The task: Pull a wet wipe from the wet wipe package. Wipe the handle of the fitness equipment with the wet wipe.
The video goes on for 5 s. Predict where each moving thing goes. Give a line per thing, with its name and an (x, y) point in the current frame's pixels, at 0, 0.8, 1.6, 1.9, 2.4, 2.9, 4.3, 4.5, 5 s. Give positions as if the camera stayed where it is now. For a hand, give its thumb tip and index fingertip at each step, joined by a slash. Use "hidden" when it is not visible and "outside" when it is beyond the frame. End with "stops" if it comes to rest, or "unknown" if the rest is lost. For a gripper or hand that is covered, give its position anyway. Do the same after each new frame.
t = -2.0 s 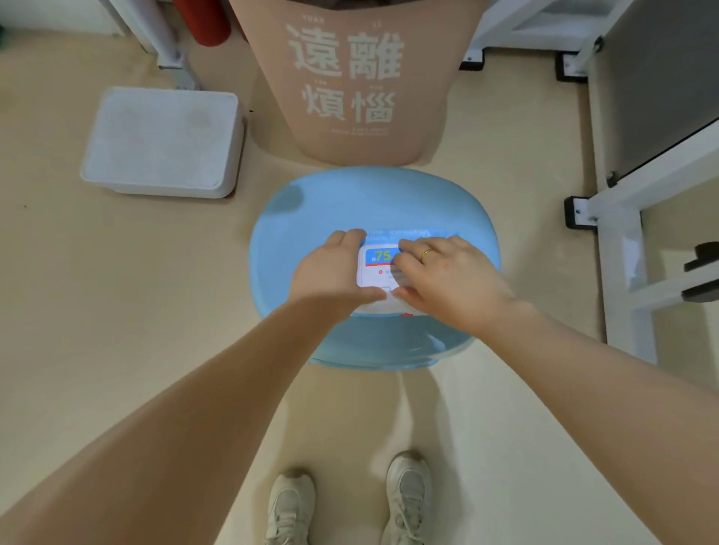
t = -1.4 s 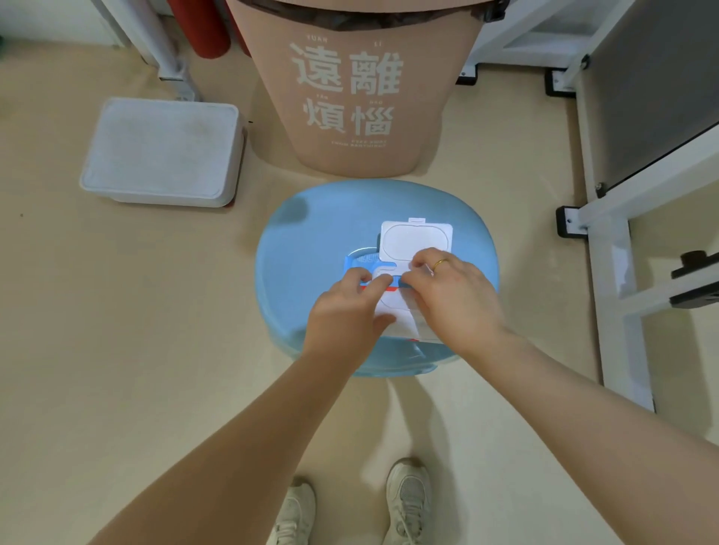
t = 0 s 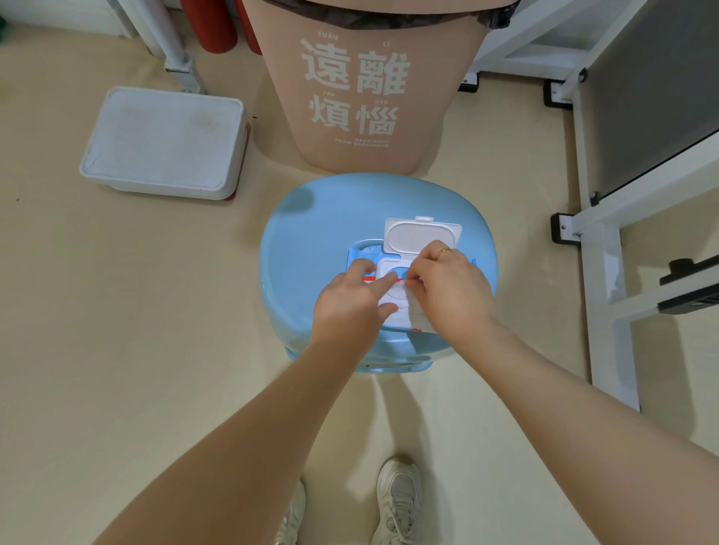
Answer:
blue and white wet wipe package: (400, 289) (417, 274) (408, 280) stops
left hand: (386, 316)/(389, 284) (410, 278)/(398, 191) unknown
right hand: (409, 270)/(411, 268) (516, 240)/(504, 233) unknown

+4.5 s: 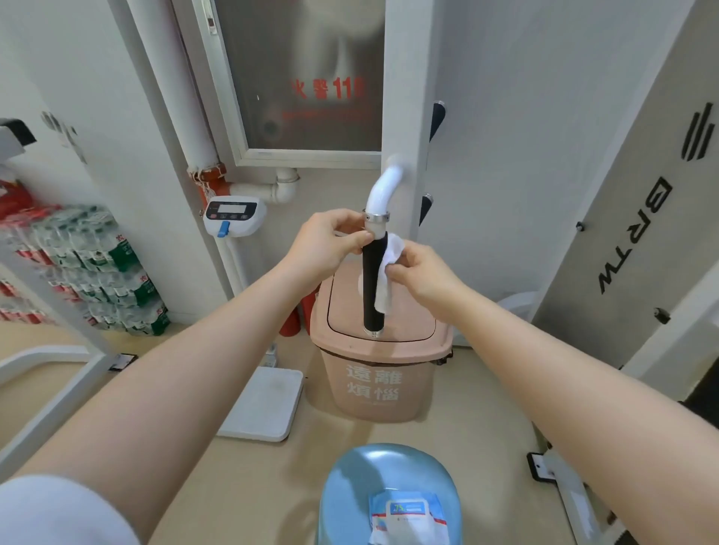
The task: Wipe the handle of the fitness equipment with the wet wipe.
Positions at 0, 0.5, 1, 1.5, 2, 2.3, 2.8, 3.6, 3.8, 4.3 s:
white wet wipe: (389, 267) (386, 293) (367, 279) (365, 323) (365, 269) (360, 280) (384, 369) (390, 271) (394, 326) (377, 321)
left hand: (370, 233)/(375, 223) (364, 230)/(367, 225) (361, 232)/(366, 226) (363, 234)/(367, 227) (361, 236)/(368, 231) (333, 231)/(345, 220) (351, 256)/(361, 246) (364, 259)/(367, 248) (367, 262)/(367, 251) (372, 277)/(369, 256)
right hand: (384, 267)/(366, 253) (363, 285)/(360, 269) (367, 268)/(358, 250) (360, 309)/(357, 299) (386, 276)/(373, 236) (384, 315)/(367, 314) (389, 339)/(378, 335) (387, 269)/(362, 248) (387, 327)/(365, 310) (376, 312)/(359, 290)

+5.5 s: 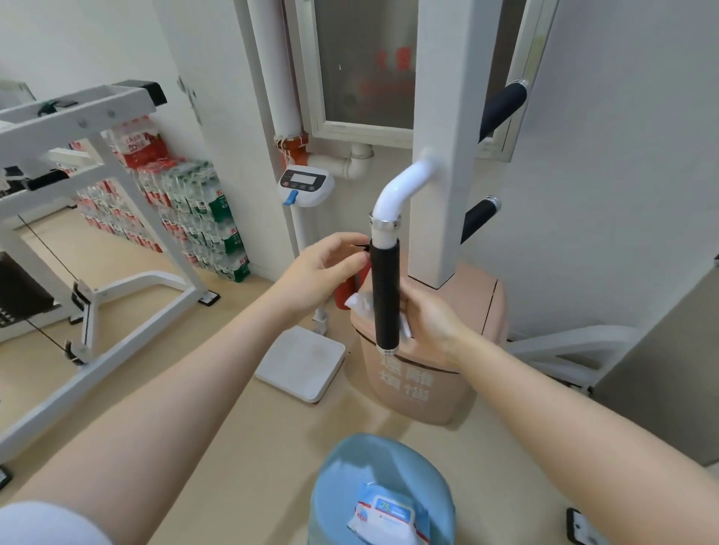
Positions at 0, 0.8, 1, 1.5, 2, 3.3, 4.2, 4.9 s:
white wet wipe: (365, 306) (358, 315) (359, 302) (359, 315) (347, 313) (377, 280) (377, 321) (468, 208)
left hand: (366, 255)/(373, 240) (351, 254)/(350, 246) (352, 256)/(354, 248) (345, 258)/(354, 248) (316, 264)/(332, 254) (352, 259)/(361, 241) (352, 276)/(362, 263) (446, 198)/(476, 145)
right hand: (392, 282)/(365, 293) (364, 309)/(364, 285) (367, 291)/(371, 271) (380, 312)/(372, 307) (377, 325)/(368, 314) (372, 266)/(355, 270) (382, 325)/(365, 314) (477, 212)/(455, 199)

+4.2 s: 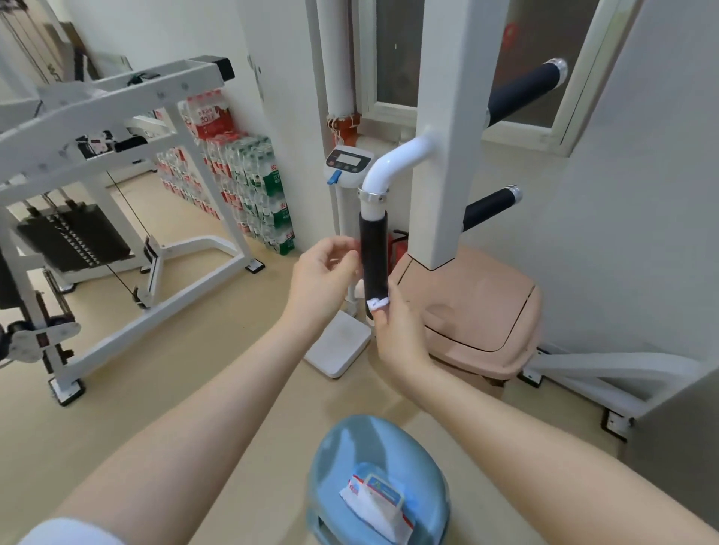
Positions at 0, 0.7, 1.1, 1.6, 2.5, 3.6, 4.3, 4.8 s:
white wet wipe: (376, 302) (487, 199) (467, 208) (447, 217) (461, 220) (466, 199) (455, 193) (497, 95)
left hand: (350, 253)/(361, 242) (454, 185)/(489, 131) (434, 187)/(460, 122) (423, 191)/(449, 122) (425, 175)/(447, 128) (423, 177)/(446, 125) (440, 173)/(458, 120) (450, 124)/(462, 46)
right hand: (380, 307)/(366, 294) (496, 204)/(476, 188) (482, 214)/(460, 197) (455, 212)/(439, 204) (458, 214)/(442, 205) (476, 202)/(466, 193) (475, 209)/(463, 209) (480, 118)/(464, 107)

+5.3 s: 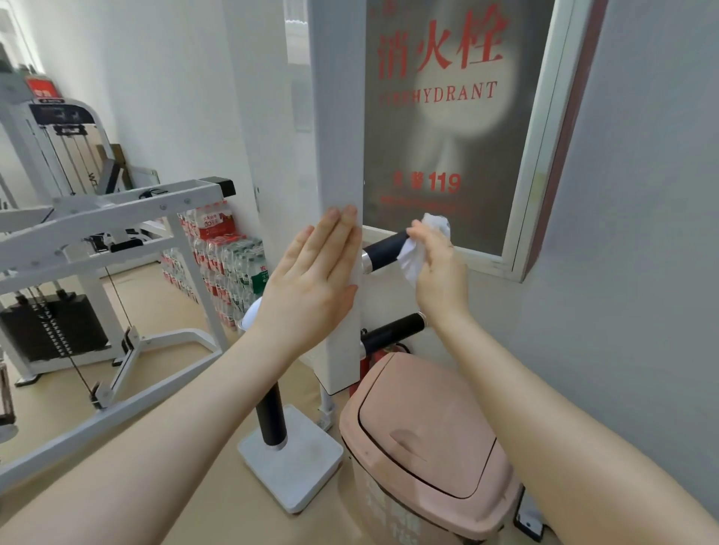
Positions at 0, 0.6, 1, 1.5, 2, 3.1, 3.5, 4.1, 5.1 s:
white wet wipe: (418, 246) (405, 234) (394, 246) (378, 270) (432, 247) (385, 259) (389, 233) (378, 233) (420, 260)
right hand: (427, 255)/(409, 230) (410, 235)/(397, 219) (404, 240)/(378, 225) (389, 261)/(363, 259) (413, 253)/(415, 238) (395, 254)/(393, 260) (377, 256)/(368, 259) (381, 243)/(374, 249) (404, 264)/(410, 255)

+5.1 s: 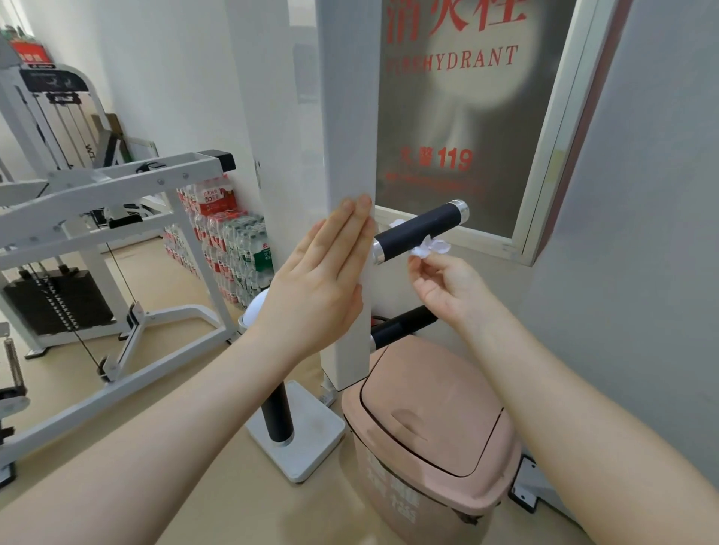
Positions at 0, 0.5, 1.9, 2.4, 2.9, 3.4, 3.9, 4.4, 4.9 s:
white wet wipe: (429, 246) (403, 255) (473, 205) (389, 300) outside hidden hidden hidden hidden
left hand: (341, 269)/(362, 211) (341, 267)/(359, 211) (348, 276)/(363, 216) (335, 310)/(352, 253) outside unknown
right hand: (413, 250)/(419, 241) (393, 263)/(389, 255) (470, 226)/(466, 219) (389, 304)/(379, 306) outside unknown

